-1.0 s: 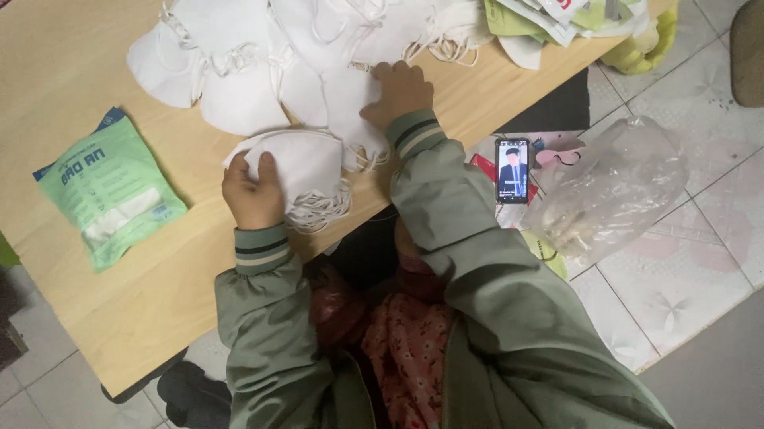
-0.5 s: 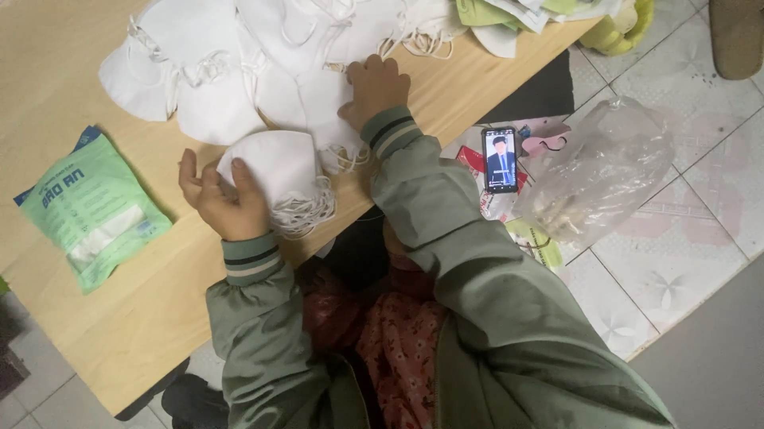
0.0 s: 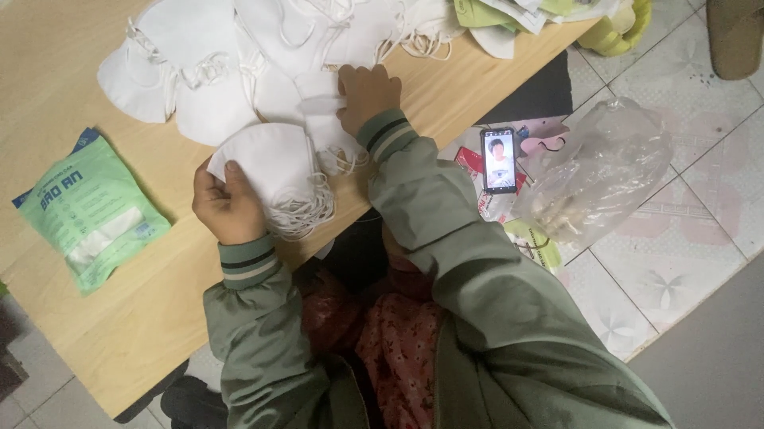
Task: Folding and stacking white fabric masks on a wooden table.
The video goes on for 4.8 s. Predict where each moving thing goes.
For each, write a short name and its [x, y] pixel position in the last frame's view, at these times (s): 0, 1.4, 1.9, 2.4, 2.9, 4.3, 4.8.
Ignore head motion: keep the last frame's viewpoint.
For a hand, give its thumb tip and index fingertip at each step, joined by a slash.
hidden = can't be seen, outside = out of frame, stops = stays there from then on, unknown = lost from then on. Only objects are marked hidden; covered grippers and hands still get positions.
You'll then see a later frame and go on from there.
stack of folded white masks: [273, 170] [274, 169] [278, 171] [285, 174] [288, 174] [293, 173] [295, 172]
left hand: [230, 165]/[230, 162] [223, 164]/[237, 156] [231, 164]/[242, 155] [241, 165]/[254, 161] [242, 166]/[254, 160] [250, 167]/[256, 157] [251, 165]/[260, 167]
right hand: [347, 109]/[347, 90] [355, 99]/[356, 74] [358, 101]/[364, 85] [358, 100]/[362, 84] [359, 99]/[361, 73] [355, 103]/[363, 78] [363, 93]/[366, 90]

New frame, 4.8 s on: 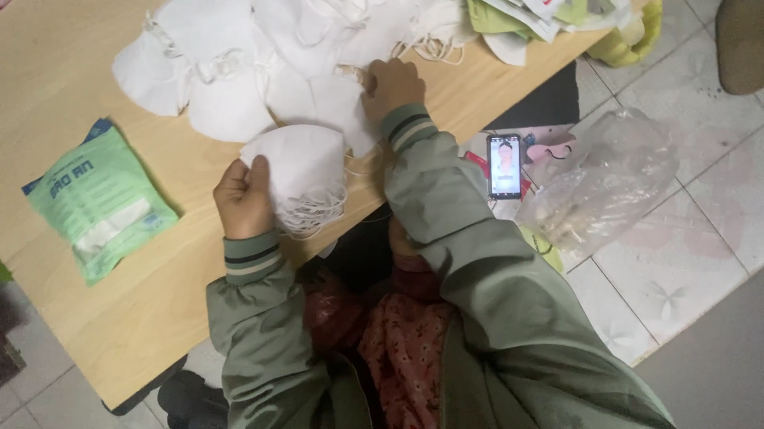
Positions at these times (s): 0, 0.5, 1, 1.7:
stack of folded white masks: [302, 170] [302, 172] [303, 174] [307, 200]
single white fabric mask: [340, 107] [343, 105] [333, 82] [298, 149]
right hand: [372, 94]/[375, 91] [366, 95]/[367, 76] [366, 70]/[369, 51] [317, 124]/[307, 106]

